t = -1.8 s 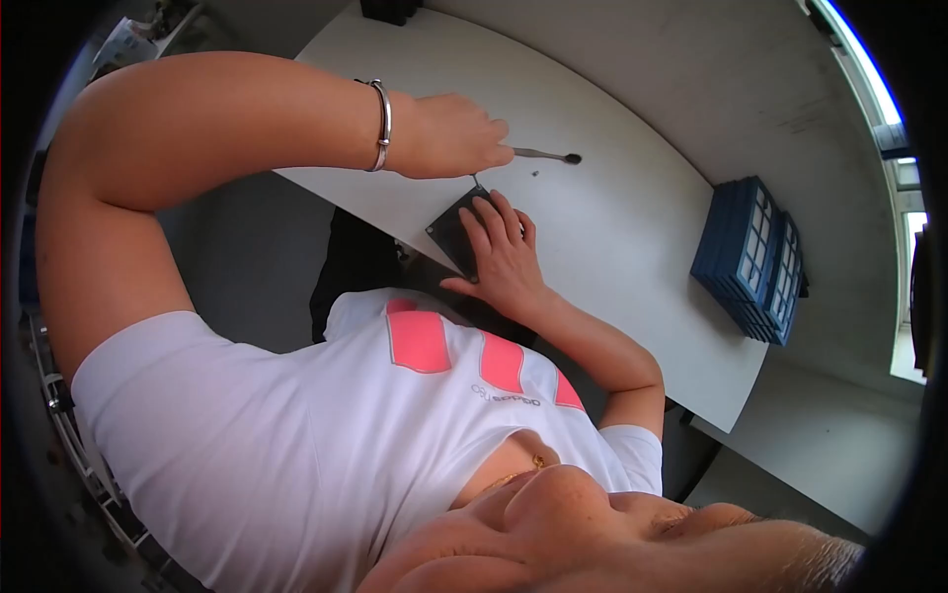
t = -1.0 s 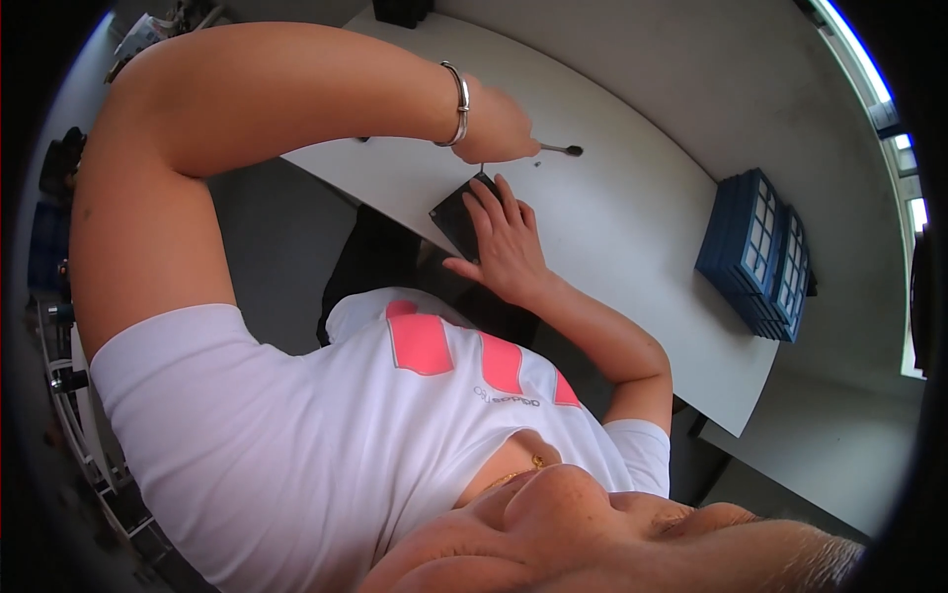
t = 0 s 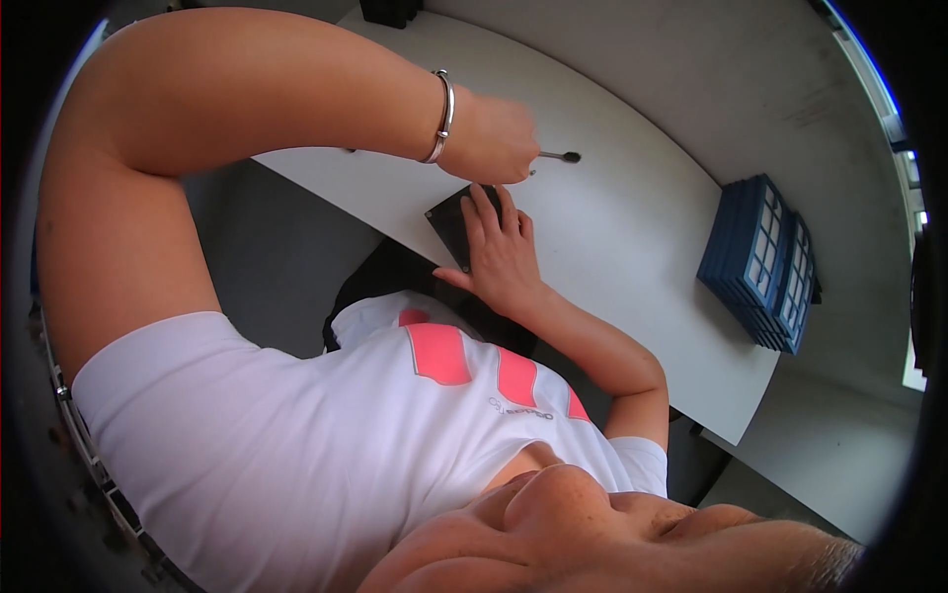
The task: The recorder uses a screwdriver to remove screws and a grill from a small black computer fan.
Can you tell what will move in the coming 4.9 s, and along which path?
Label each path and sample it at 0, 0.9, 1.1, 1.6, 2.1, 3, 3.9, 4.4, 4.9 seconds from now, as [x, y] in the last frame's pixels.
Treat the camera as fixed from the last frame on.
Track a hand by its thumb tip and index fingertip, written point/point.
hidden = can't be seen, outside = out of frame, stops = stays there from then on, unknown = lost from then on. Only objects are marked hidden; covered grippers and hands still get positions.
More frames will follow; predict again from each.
yellow-handled screwdriver: hidden hidden hidden hidden [453, 166] [471, 182] [450, 168] [444, 180] hidden
black fan grill: [462, 227] [462, 227] [462, 227] [462, 227] [480, 226] [473, 221] [463, 223] [477, 217] [482, 228]
small silver screw: hidden hidden hidden hidden hidden hidden [460, 202] [491, 186] hidden
left hand: [474, 163]/[474, 151] [499, 174]/[498, 165] [485, 163]/[483, 153] [480, 164]/[476, 157] [471, 187]/[457, 161] [480, 207]/[465, 179] [451, 185]/[445, 158] [438, 189]/[443, 175] [460, 180]/[466, 178]
right hand: [439, 272]/[471, 201] [443, 273]/[475, 199] [447, 275]/[475, 200] [448, 277]/[480, 200] [504, 214]/[509, 181] [555, 175]/[553, 166] [485, 284]/[492, 202] [485, 277]/[497, 187] [473, 263]/[500, 189]

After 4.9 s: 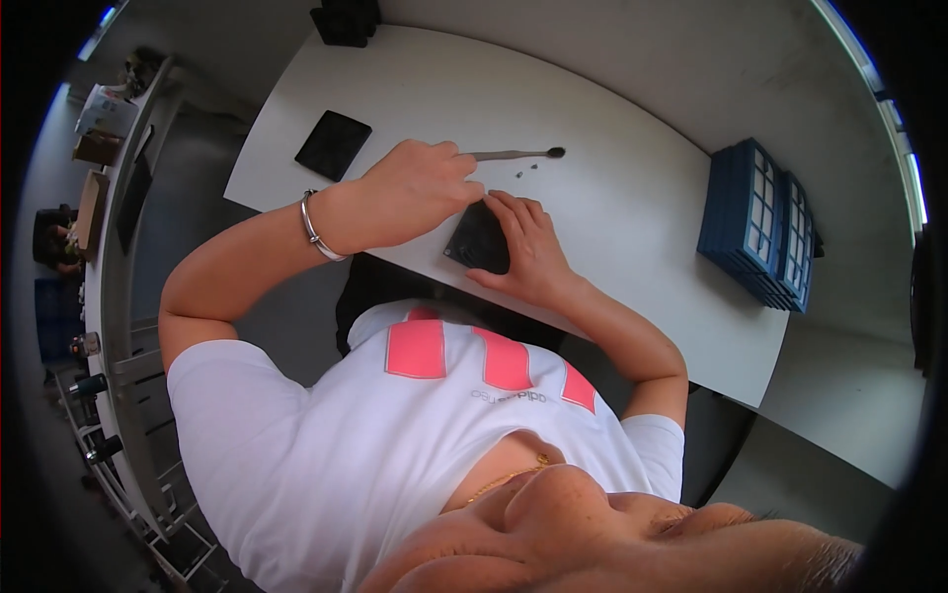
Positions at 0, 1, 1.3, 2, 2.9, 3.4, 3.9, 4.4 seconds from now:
yellow-handled screwdriver: hidden hidden hidden [467, 163] hidden hidden hidden [479, 184]
left hand: [449, 197]/[455, 194] [474, 183]/[473, 181] [475, 198]/[465, 188] [470, 163]/[445, 171] [476, 193]/[482, 181] [472, 191]/[462, 184] [478, 177]/[475, 164] [450, 182]/[451, 163]
right hand: [475, 272]/[490, 196] [475, 265]/[493, 196] [473, 283]/[481, 211] [467, 286]/[482, 206] [468, 281]/[479, 207] [462, 285]/[479, 211] stops

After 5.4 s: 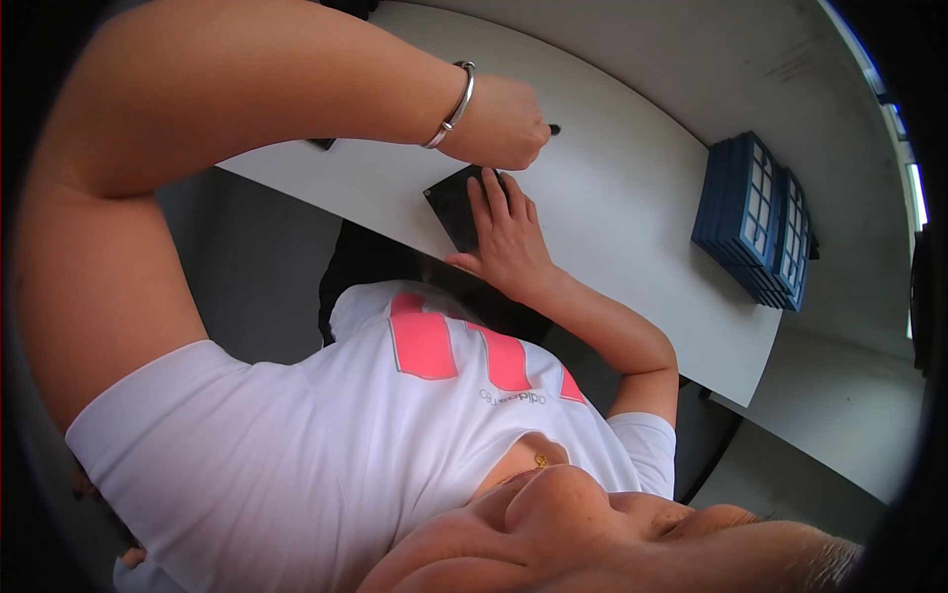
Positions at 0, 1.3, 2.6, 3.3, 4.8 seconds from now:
yellow-handled screwdriver: hidden hidden [488, 151] hidden [452, 164]
small silver screw: hidden hidden [485, 160] hidden [513, 167]
left hand: [471, 142]/[486, 131] [463, 135]/[477, 128] [499, 140]/[523, 129] [470, 152]/[472, 142] [458, 190]/[442, 167]

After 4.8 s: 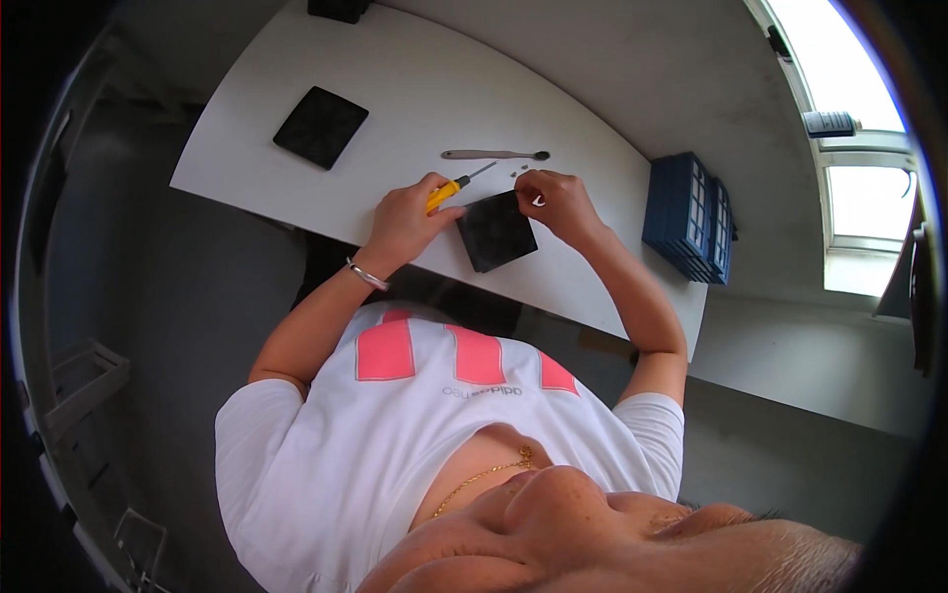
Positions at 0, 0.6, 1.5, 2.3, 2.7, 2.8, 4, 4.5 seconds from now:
yellow-handled screwdriver: [453, 187] [450, 194] [448, 195] [474, 185] [485, 181] [470, 161] hidden hidden
black fan grill: [496, 231] [502, 233] [490, 238] [479, 238] stops
small silver screw: [515, 191] [539, 177] stops
left hand: [461, 213]/[442, 188] [456, 210]/[447, 190] [434, 201]/[445, 184] [481, 197]/[486, 192] [484, 161]/[468, 159] [476, 159]/[451, 160] [476, 179]/[468, 176] [503, 180]/[498, 175]
right hand: [524, 200]/[519, 189] [541, 187]/[543, 176] [458, 263]/[502, 198] stops

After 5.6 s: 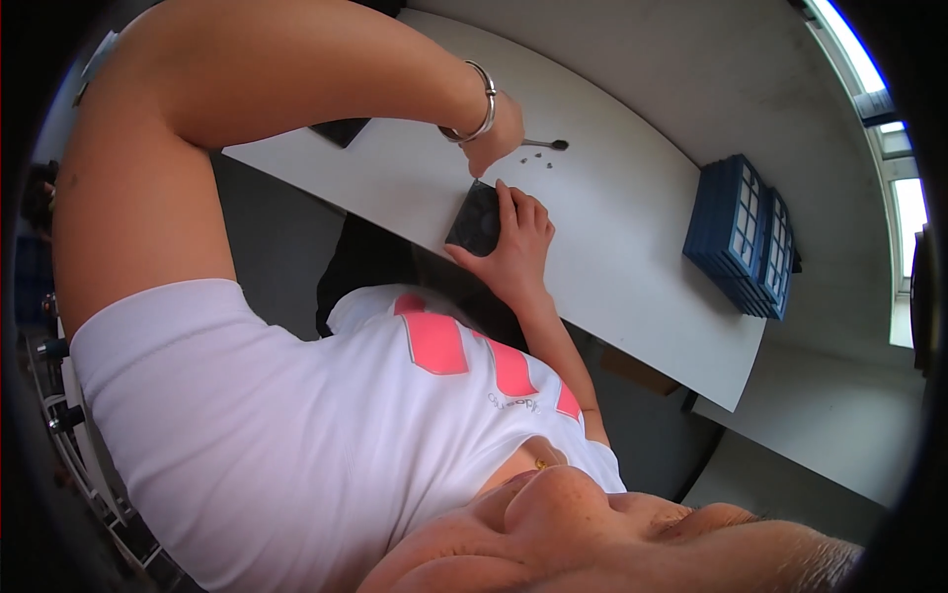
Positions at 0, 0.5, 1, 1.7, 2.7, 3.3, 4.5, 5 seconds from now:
yellow-handled screwdriver: hidden hidden hidden hidden [473, 157] [454, 129] [441, 140] [440, 138]
small silver screw: [477, 181] hidden hidden hidden [486, 181] [488, 183] [557, 186] [541, 160]
left hand: [465, 158]/[465, 154] [494, 176]/[490, 170] [472, 166]/[470, 155] [480, 172]/[476, 163] [475, 175]/[475, 164] [459, 143]/[450, 144] [435, 164]/[444, 138] [431, 163]/[441, 136]
right hand: [455, 247]/[501, 183] [461, 248]/[502, 185] [463, 248]/[506, 182] [462, 249]/[506, 184] [466, 250]/[510, 185] [474, 242]/[510, 182] [565, 191]/[567, 188] [484, 274]/[507, 193]

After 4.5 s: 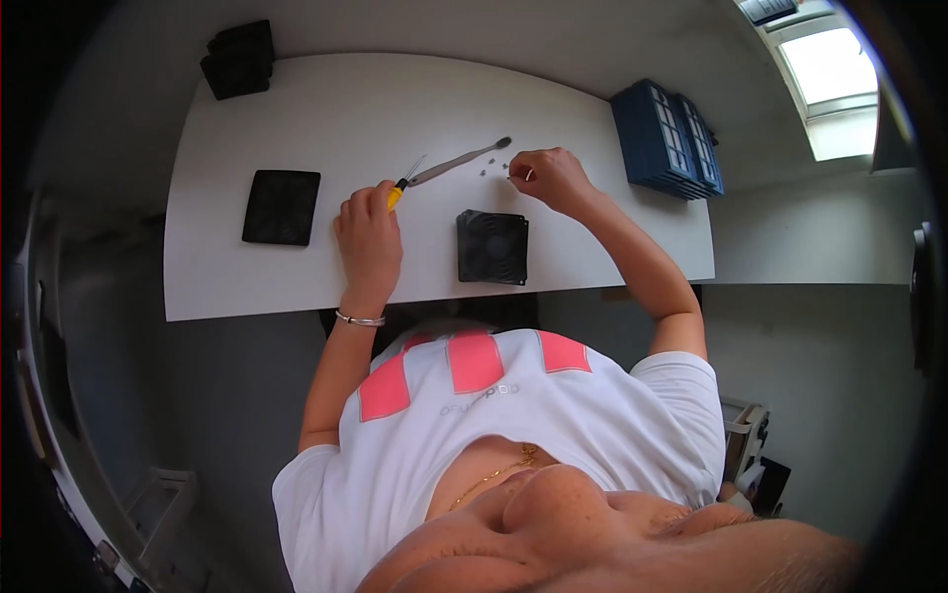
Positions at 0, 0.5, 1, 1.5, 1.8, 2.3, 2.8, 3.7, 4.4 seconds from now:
yellow-handled screwdriver: [398, 190] [397, 188] [390, 190] [381, 192] [384, 191] [378, 161] stops
small black computer fan: [492, 248] [492, 248] [492, 248] [492, 248] [538, 238] [512, 243] stops
black fan grill: [495, 248] [494, 244] [541, 237] [565, 167] stops
gray toothbrush: [459, 160] [459, 160] [459, 160] [459, 160] [459, 160] [460, 155] [442, 164] [484, 227] [495, 229]
left hand: [389, 212]/[388, 183] [385, 213]/[385, 182] [377, 213]/[376, 183] [365, 212]/[362, 185] [364, 210]/[363, 183] [411, 186]/[423, 154] [397, 199]/[402, 179] [437, 227]/[429, 226] [453, 228]/[443, 222]
right hand: [516, 178]/[514, 174] [493, 289]/[483, 210] [533, 272]/[530, 195] [541, 218]/[565, 158] [516, 280]/[533, 207] [492, 285]/[509, 210] [496, 283]/[513, 210] [504, 279]/[512, 242] [504, 274]/[509, 251]

